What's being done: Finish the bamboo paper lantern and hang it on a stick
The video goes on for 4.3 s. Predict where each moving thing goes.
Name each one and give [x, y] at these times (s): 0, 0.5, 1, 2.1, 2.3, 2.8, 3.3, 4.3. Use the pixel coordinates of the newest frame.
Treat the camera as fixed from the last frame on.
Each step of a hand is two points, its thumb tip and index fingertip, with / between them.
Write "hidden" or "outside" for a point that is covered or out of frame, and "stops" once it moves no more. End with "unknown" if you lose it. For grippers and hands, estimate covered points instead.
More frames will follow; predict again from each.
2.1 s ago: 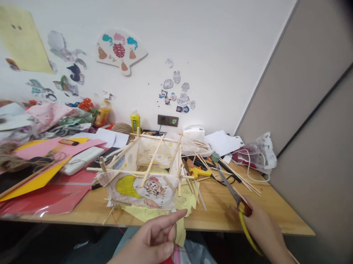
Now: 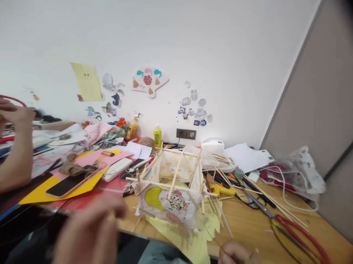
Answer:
thin bamboo stick: hidden [206, 260] [215, 252] [220, 258] [226, 259] [231, 259] [223, 248] [226, 246]
thin red string: hidden hidden [215, 252] [208, 242] [212, 246] hidden hidden [217, 241]

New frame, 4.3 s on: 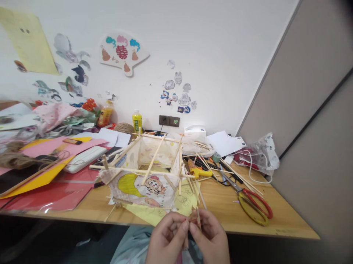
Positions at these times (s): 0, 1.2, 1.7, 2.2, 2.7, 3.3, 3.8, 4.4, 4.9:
thin bamboo stick: [199, 222] [199, 225] [196, 226] [195, 225] [195, 225] [193, 224] [190, 221] [197, 232] [197, 231]
thin red string: [191, 219] [190, 223] [187, 230] [188, 230] [186, 229] [188, 229] [187, 229] [186, 228] [186, 226]
left hand: [189, 221]/[188, 226] [193, 223]/[186, 237] [191, 222]/[184, 237] [189, 225]/[184, 238] [189, 223]/[183, 235] [192, 224]/[186, 238] [193, 226]/[185, 239] [189, 222]/[184, 235] [188, 219]/[183, 232]
right hand: [191, 222]/[192, 215] [190, 223]/[186, 230] [190, 226]/[191, 235] [192, 226]/[191, 233] [191, 226]/[190, 230] [189, 224]/[188, 231] [189, 224]/[190, 221] [190, 230]/[182, 223] [190, 226]/[185, 226]

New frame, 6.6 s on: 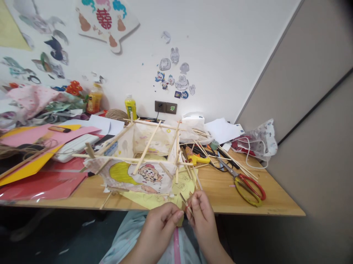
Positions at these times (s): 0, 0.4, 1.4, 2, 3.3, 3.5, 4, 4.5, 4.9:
thin bamboo stick: [189, 208] [185, 211] [186, 207] [185, 216] [192, 224] [194, 226] [199, 232] [189, 227] [187, 232]
thin red string: [186, 208] hidden hidden hidden hidden hidden hidden [188, 219] [201, 224]
left hand: [182, 210]/[177, 226] [183, 209]/[182, 216] [188, 205]/[185, 212] [183, 199]/[180, 212] [183, 206]/[177, 213] [183, 205]/[177, 213] [183, 202]/[176, 213] [180, 198]/[176, 208] [179, 195]/[177, 206]
right hand: [194, 196]/[191, 205] [188, 199]/[186, 208] [190, 200]/[185, 206] [188, 199]/[184, 208] [181, 218]/[181, 226] [182, 221]/[181, 229] [183, 231]/[178, 237] [195, 227]/[196, 236] [217, 231]/[217, 237]

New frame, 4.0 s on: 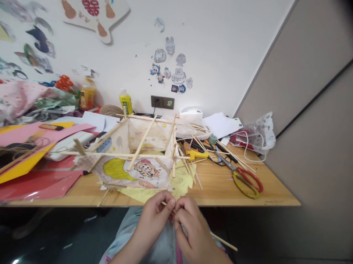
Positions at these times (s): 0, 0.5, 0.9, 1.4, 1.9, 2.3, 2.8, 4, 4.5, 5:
thin bamboo stick: [197, 226] [187, 222] [185, 227] [193, 229] [198, 232] [183, 240] [178, 251] [175, 255] [174, 262] outside
thin red string: hidden [186, 215] [199, 219] [208, 196] [200, 205] [184, 214] [179, 212] [176, 214] [170, 232] [169, 232]
left hand: [180, 197]/[174, 209] [178, 194]/[174, 204] [177, 191]/[175, 202] [184, 188]/[178, 201] [204, 200]/[195, 210] [185, 212]/[181, 221] [182, 226]/[179, 232] [178, 227]/[173, 231] [176, 239]/[169, 237] [173, 244]/[168, 241]
right hand: [181, 226]/[177, 231] [193, 222]/[194, 230] [215, 225]/[215, 230] [232, 192]/[229, 189] [201, 209]/[194, 218] [193, 211]/[187, 219] [179, 214]/[176, 222] [179, 232]/[175, 240] [172, 242]/[170, 246] [171, 241]/[171, 241]

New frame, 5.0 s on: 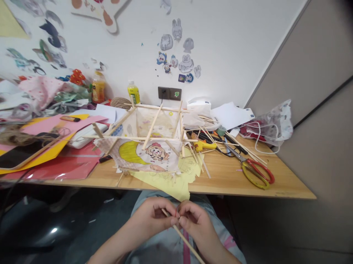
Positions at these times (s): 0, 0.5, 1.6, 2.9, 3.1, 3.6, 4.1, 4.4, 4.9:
thin bamboo stick: [184, 239] [185, 240] [187, 243] [193, 249] [193, 249] [192, 250] [184, 253] [186, 253] [182, 242]
thin red string: [178, 212] [178, 215] [177, 216] [178, 216] [180, 212] [180, 218] [176, 217] [175, 216] [168, 217]
left hand: [182, 221]/[177, 220] [182, 222]/[177, 220] [176, 217]/[175, 226] [180, 220]/[179, 230] [182, 222]/[180, 229] [180, 221]/[176, 230] [179, 219]/[173, 228] [180, 218]/[173, 228] [172, 206]/[167, 211]
right hand: [180, 219]/[180, 220] [180, 218]/[180, 225] [176, 221]/[178, 226] [179, 217]/[177, 224] [182, 215]/[178, 222] [186, 217]/[180, 226] [179, 226]/[170, 236] [178, 229]/[174, 237] [182, 243]/[173, 252]

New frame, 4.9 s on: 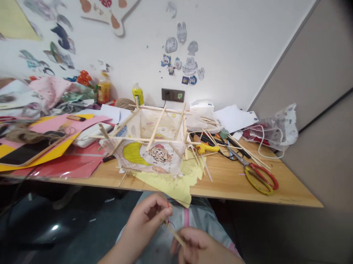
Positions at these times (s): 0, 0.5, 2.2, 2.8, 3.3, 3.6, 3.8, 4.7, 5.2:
thin bamboo stick: [184, 245] [191, 221] [252, 38] hidden outside outside outside outside outside
thin red string: [169, 219] [183, 216] [175, 118] outside outside [224, 24] [193, 30] [157, 50] [156, 49]
left hand: [175, 209]/[168, 213] [182, 211]/[183, 211] [146, 181]/[155, 189] [129, 113]/[135, 125] [156, 117]/[151, 123] [151, 132]/[150, 135] [150, 124]/[153, 126] [150, 122]/[152, 121] [187, 130]/[186, 132]
right hand: [183, 247]/[174, 255] [198, 235]/[176, 242] [287, 78]/[256, 97] outside outside outside outside outside/[214, 14] outside/[212, 23]

